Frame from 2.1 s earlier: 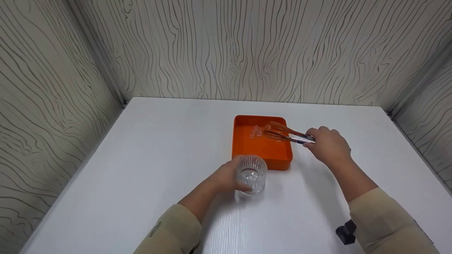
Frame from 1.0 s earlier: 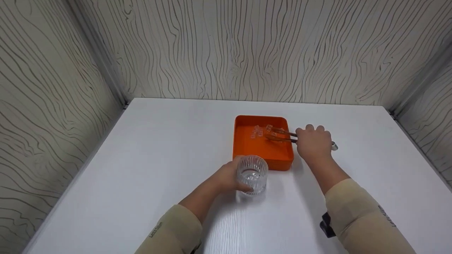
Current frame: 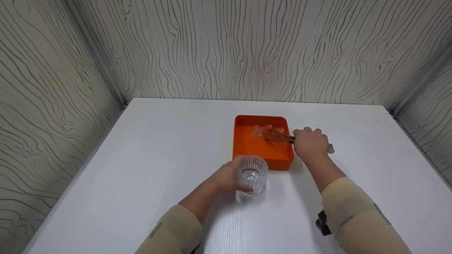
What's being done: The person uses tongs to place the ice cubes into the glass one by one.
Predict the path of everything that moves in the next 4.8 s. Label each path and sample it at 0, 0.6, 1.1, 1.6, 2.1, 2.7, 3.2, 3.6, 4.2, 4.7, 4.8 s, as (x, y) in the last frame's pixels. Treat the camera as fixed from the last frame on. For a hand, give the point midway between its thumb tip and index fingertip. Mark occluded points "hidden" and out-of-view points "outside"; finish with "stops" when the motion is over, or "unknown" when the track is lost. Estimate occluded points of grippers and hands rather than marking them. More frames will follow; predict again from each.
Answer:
metal tongs: (295, 140) (294, 143) (296, 143) (298, 143) (305, 141) (303, 143) (300, 148) (298, 155) (295, 161) (296, 157) (296, 156)
clear ice cube: (269, 135) (267, 139) (267, 138) (267, 137) (269, 132) (266, 134) (261, 142) (257, 150) hidden hidden hidden
right hand: (303, 148) (302, 151) (303, 153) (304, 153) (310, 151) (312, 154) (309, 159) (306, 165) (303, 170) (302, 166) (303, 165)

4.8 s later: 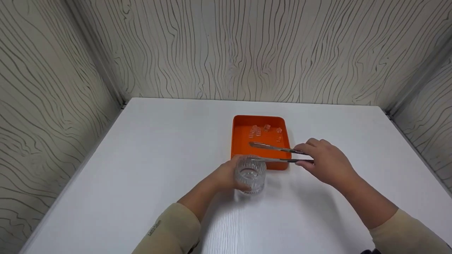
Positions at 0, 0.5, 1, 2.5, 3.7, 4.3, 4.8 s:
metal tongs: (294, 156) (301, 146) (300, 139) (286, 139) (286, 140) (294, 137) (297, 137)
right hand: (300, 164) (309, 155) (307, 148) (294, 147) (294, 148) (301, 146) (304, 146)

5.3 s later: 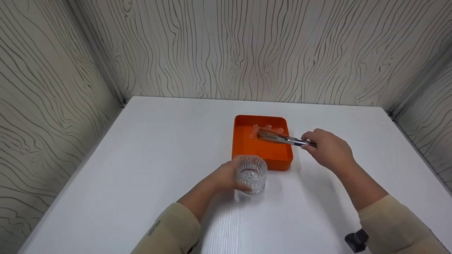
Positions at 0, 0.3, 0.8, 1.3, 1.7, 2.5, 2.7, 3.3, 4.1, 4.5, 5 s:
metal tongs: (299, 142) (299, 145) (298, 155) (296, 162) (297, 163) (311, 145) (313, 139) (309, 132) (298, 128) (298, 128) (299, 133)
clear ice cube: (262, 134) (260, 139) (258, 150) (257, 158) hidden hidden hidden hidden hidden hidden hidden
clear ice cube: (280, 140) (280, 140) (280, 140) (280, 140) (280, 140) (280, 140) (280, 140) (280, 140) (280, 140) (278, 139) (272, 143)
right hand: (307, 152) (308, 155) (308, 165) (307, 173) (307, 173) (319, 155) (321, 149) (316, 140) (304, 133) (303, 135) (306, 140)

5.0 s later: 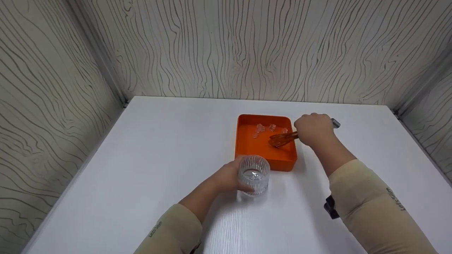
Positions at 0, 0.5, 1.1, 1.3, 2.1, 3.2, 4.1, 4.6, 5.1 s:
metal tongs: (302, 133) (290, 137) (290, 140) (291, 142) (292, 145) (292, 144) (290, 144) (296, 139) (298, 139)
clear ice cube: (274, 143) (259, 142) (257, 142) (257, 142) (257, 142) (257, 142) (256, 141) (259, 134) (258, 134)
right hand: (309, 140) (299, 143) (297, 148) (297, 150) (298, 152) (300, 153) (297, 152) (303, 148) (306, 149)

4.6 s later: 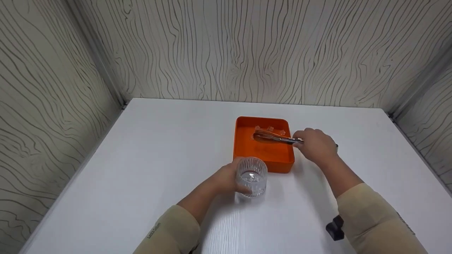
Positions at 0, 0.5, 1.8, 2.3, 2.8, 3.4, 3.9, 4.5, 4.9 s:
metal tongs: (293, 141) (295, 141) (293, 165) (293, 164) (294, 161) (299, 150) (293, 141) (284, 140) (283, 141)
clear ice cube: (257, 136) (256, 136) (253, 163) hidden hidden hidden hidden hidden hidden
right hand: (300, 150) (304, 151) (303, 173) (302, 173) (302, 171) (308, 160) (300, 150) (291, 149) (289, 148)

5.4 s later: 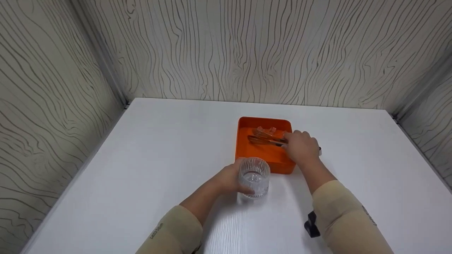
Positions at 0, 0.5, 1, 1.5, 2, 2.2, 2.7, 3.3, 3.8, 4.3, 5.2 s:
metal tongs: (283, 143) (284, 145) (287, 144) (294, 141) (298, 141) (297, 144) (292, 154) (294, 162) (297, 159) (303, 146) (308, 128)
clear ice cube: (254, 138) (255, 139) (256, 138) (260, 134) (260, 133) (258, 136) (253, 149) (254, 158) hidden hidden hidden
right hand: (289, 150) (292, 152) (294, 151) (301, 150) (306, 151) (304, 154) (302, 164) (304, 173) (305, 170) (311, 156) (315, 136)

